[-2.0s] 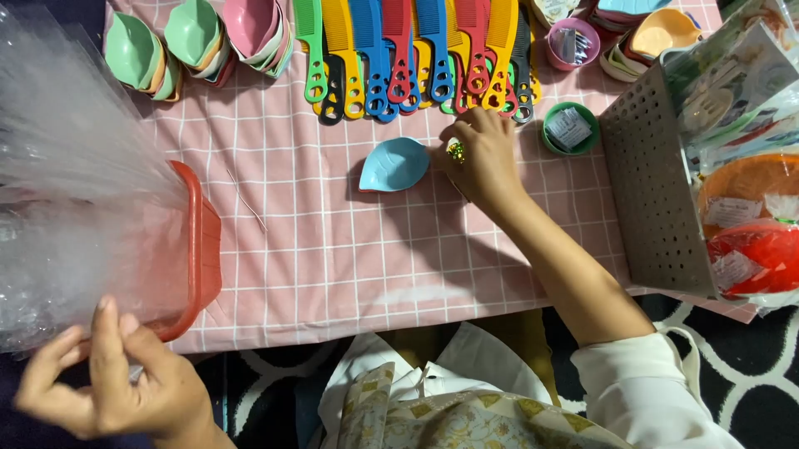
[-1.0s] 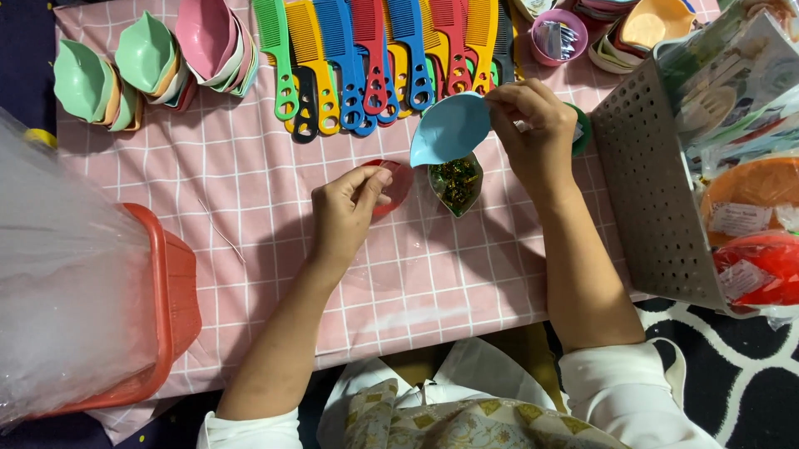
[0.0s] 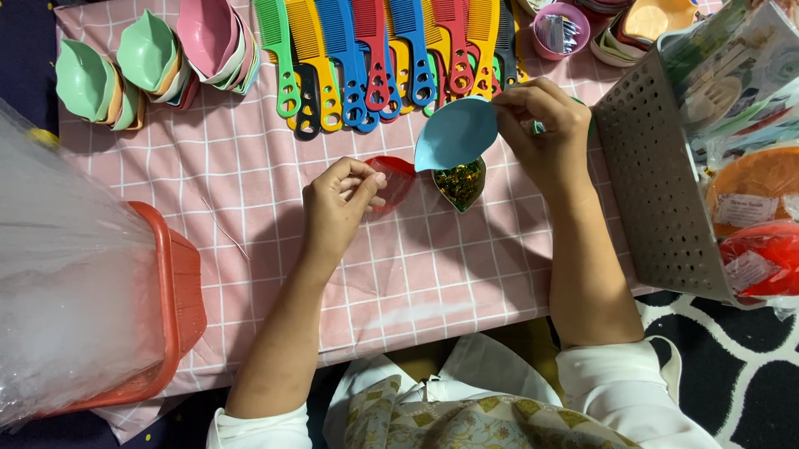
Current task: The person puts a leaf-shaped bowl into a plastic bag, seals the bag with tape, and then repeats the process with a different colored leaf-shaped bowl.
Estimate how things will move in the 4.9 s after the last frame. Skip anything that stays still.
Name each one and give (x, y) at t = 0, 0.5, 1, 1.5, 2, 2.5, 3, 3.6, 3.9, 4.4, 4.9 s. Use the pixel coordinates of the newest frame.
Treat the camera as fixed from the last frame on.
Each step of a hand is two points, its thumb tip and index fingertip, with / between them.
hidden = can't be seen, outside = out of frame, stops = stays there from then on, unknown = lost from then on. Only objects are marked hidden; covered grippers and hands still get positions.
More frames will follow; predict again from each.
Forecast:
blue leaf-shaped bowl: (456, 133) (448, 147) (446, 143) (452, 143) (425, 178) (415, 198) (406, 195) (406, 195) (415, 199) (418, 198) (413, 188)
clear plastic bag: (393, 227) (391, 228) (391, 228) (391, 228) (393, 232) (407, 235) (402, 228) (403, 228) (406, 233) (412, 234) (415, 226)
small white paper label: hidden hidden hidden hidden hidden hidden hidden (563, 113) (522, 83) (434, 164) (413, 183)
left hand: (382, 178)/(377, 182) (384, 176)/(387, 182) (384, 172)/(391, 183) (378, 170)/(387, 181) (382, 175)/(388, 178) (408, 207)/(414, 177) (392, 194)/(399, 170) (392, 194)/(399, 170) (393, 193)/(406, 178) (400, 190)/(411, 175) (394, 184)/(404, 166)
right hand: (500, 105)/(495, 103) (483, 113)/(482, 113) (486, 109)/(481, 112) (492, 107)/(486, 110) (453, 137)/(448, 139) (435, 158)/(433, 156) (576, 104)/(566, 104) (571, 89)/(569, 85) (554, 111)/(531, 64) (445, 150)/(435, 147) (431, 164)/(431, 156)

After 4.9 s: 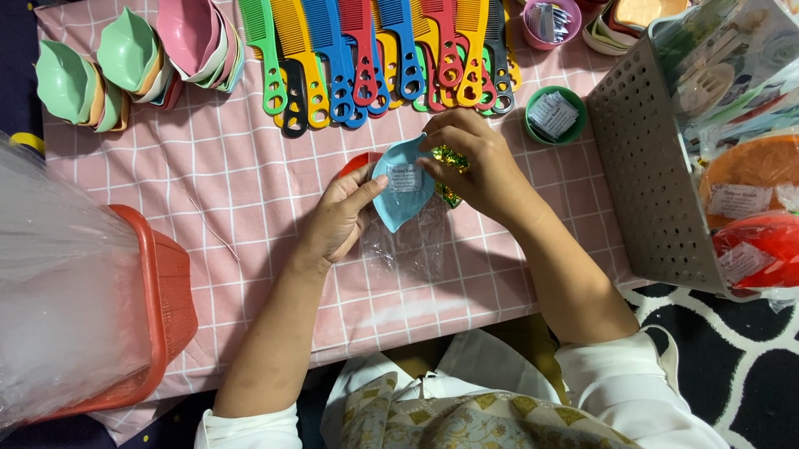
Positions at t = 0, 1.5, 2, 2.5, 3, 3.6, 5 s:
blue leaf-shaped bowl: (403, 183) (414, 119) (447, 99) (434, 118) (431, 115) (430, 128) (424, 105)
clear plastic bag: (406, 222) (417, 90) (442, 71) (433, 90) (432, 86) (430, 100) (420, 76)
small white paper label: (403, 178) (396, 151) (429, 135) (418, 144) (413, 139) (410, 151) (412, 126)
left hand: (384, 180)/(395, 162) (355, 39)/outside (360, 34)/(377, 23) (375, 28)/(383, 17) (385, 43)/(383, 42) (401, 49)/(395, 35) (389, 43)/(386, 33)
right hand: (420, 159)/(420, 151) (474, 20)/(464, 32) outside (444, 20)/(457, 17) (445, 31)/(463, 9) (446, 47)/outside (419, 25)/(394, 15)

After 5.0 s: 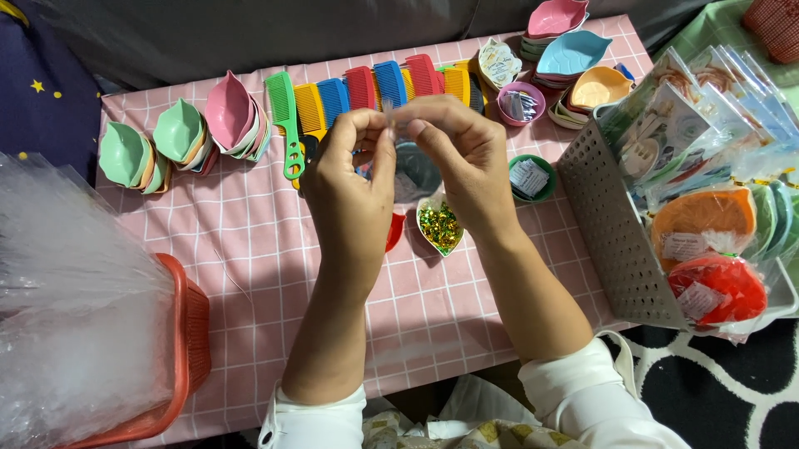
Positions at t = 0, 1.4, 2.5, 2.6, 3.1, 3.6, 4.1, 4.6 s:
blue leaf-shaped bowl: (412, 172) (413, 164) (411, 167) (413, 168) (421, 153) (426, 179) (456, 177) (449, 157)
clear plastic bag: (408, 152) (410, 145) (408, 151) (411, 155) (412, 138) (425, 168) (456, 165) (449, 133)
left hand: (386, 130)/(384, 124) (393, 129)/(390, 126) (395, 124)/(394, 128) (397, 126)/(396, 132) (384, 121)/(392, 122) (414, 126)/(444, 89) (444, 148)/(486, 130) (423, 127)/(434, 116)
right hand: (406, 120)/(389, 114) (409, 113)/(402, 101) (413, 121)/(416, 88) (406, 123)/(406, 114) (400, 129)/(399, 114) (421, 132)/(423, 120) (455, 124)/(463, 122) (452, 128)/(457, 80)

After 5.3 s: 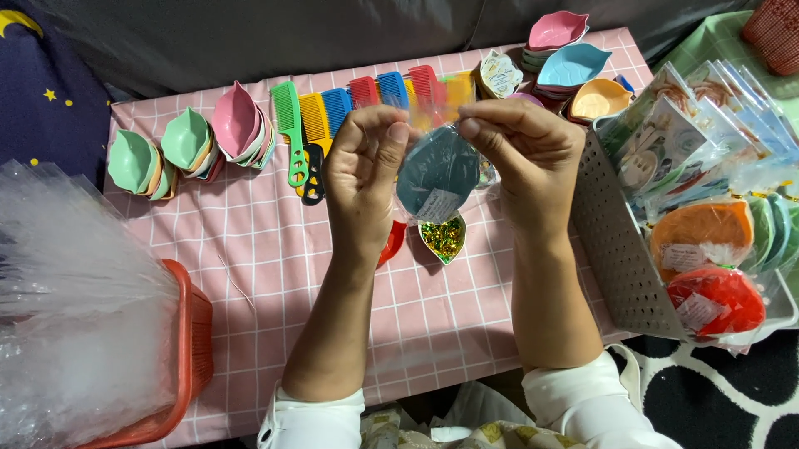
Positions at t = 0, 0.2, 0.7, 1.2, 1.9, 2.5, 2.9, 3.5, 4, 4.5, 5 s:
blue leaf-shaped bowl: (438, 172) (411, 164) (383, 139) (403, 130) (380, 100) (373, 91) (365, 103) (378, 109) (379, 92) (369, 96) (353, 115)
clear plastic bag: (438, 150) (407, 139) (376, 124) (398, 126) (360, 96) (351, 96) (348, 95) (357, 98) (346, 90) (351, 96) (349, 110)
small white paper label: (438, 207) (417, 198) (414, 166) (408, 146) (380, 116) (381, 110) (376, 121) (381, 130) (385, 125) (386, 117) (379, 123)
left hand: (400, 133)/(404, 122) (356, 121)/(359, 113) (333, 121)/(312, 94) (364, 131)/(366, 106) (316, 114)/(316, 91) (312, 125)/(307, 88) (302, 126)/(290, 82) (301, 123)/(296, 73) (291, 127)/(285, 90) (342, 116)/(293, 86) (349, 119)/(303, 101)
right hand: (460, 128)/(467, 108) (449, 181)/(456, 96) (446, 137)/(452, 87) (435, 126)/(461, 81) (443, 131)/(437, 135) (437, 121)/(428, 129) (423, 142)/(422, 122) (493, 91)/(471, 69) (413, 156)/(426, 111) (421, 130)/(417, 116) (412, 141)/(402, 150)

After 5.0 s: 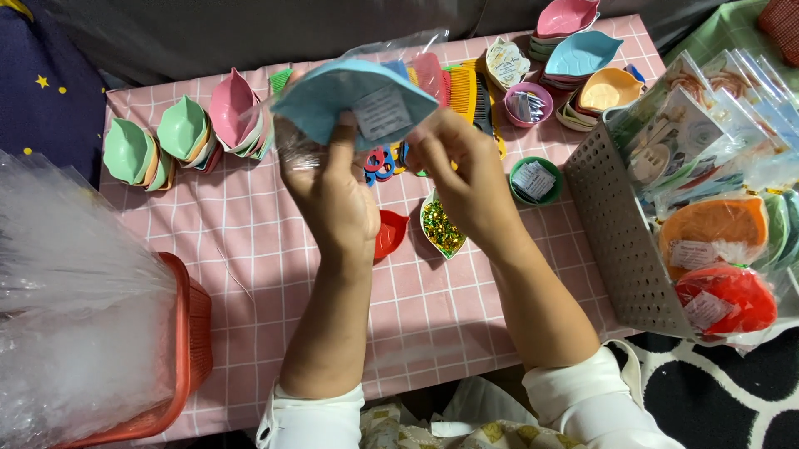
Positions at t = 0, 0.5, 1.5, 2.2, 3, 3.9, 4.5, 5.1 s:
blue leaf-shaped bowl: (355, 105) (418, 153) (426, 172) (442, 179) (446, 189) (428, 177) stops
clear plastic bag: (350, 100) (414, 132) (430, 147) (441, 157) (444, 167) (427, 159) stops
small white paper label: (381, 114) (401, 185) (411, 199) (425, 195) hidden hidden hidden hidden
left hand: (350, 109)/(302, 90) (394, 127)/(392, 113) (379, 122)/(418, 101) (407, 127)/(408, 124) (432, 150)/(423, 134) (395, 130)/(398, 123) (401, 136)/(405, 124) (414, 142)/(412, 135)
right hand: (416, 132)/(405, 142) (462, 150)/(462, 88) (479, 123)/(476, 121) (448, 137)/(472, 111) (444, 130)/(467, 102) (407, 136)/(407, 123) (422, 124)/(417, 114) (428, 127)/(435, 94)

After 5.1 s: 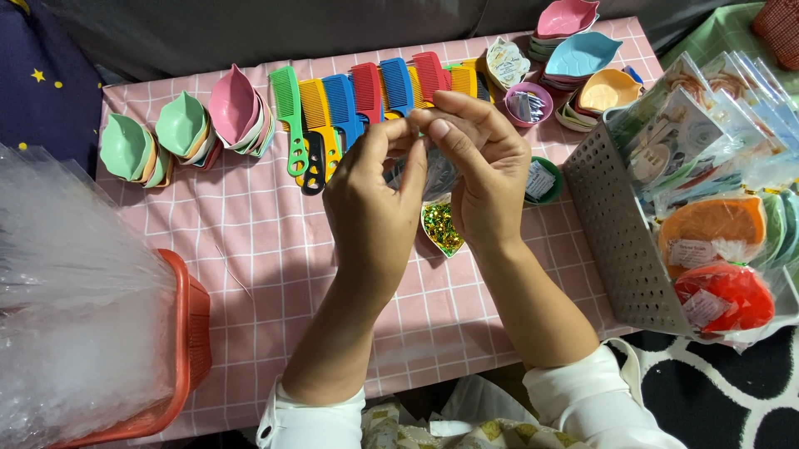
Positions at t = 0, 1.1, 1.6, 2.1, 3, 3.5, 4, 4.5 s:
blue leaf-shaped bowl: (436, 172) (432, 161) (425, 162) (424, 167) (447, 179) (458, 183) (448, 186) (443, 188)
clear plastic bag: (433, 156) (428, 146) (423, 147) (420, 152) (444, 160) (452, 162) (444, 165) (439, 167)
left hand: (418, 141)/(416, 133) (410, 131)/(412, 120) (400, 127)/(400, 129) (401, 129)/(403, 129) (427, 138)/(426, 126) (422, 138)/(415, 129) (404, 134)/(406, 133) (407, 136)/(408, 131)
right hand: (432, 125)/(439, 92) (430, 116)/(415, 111) (430, 121)/(424, 106) (420, 127)/(411, 127) (450, 138)/(462, 82) (446, 137)/(469, 130) (440, 142)/(465, 133) (434, 142)/(453, 118)

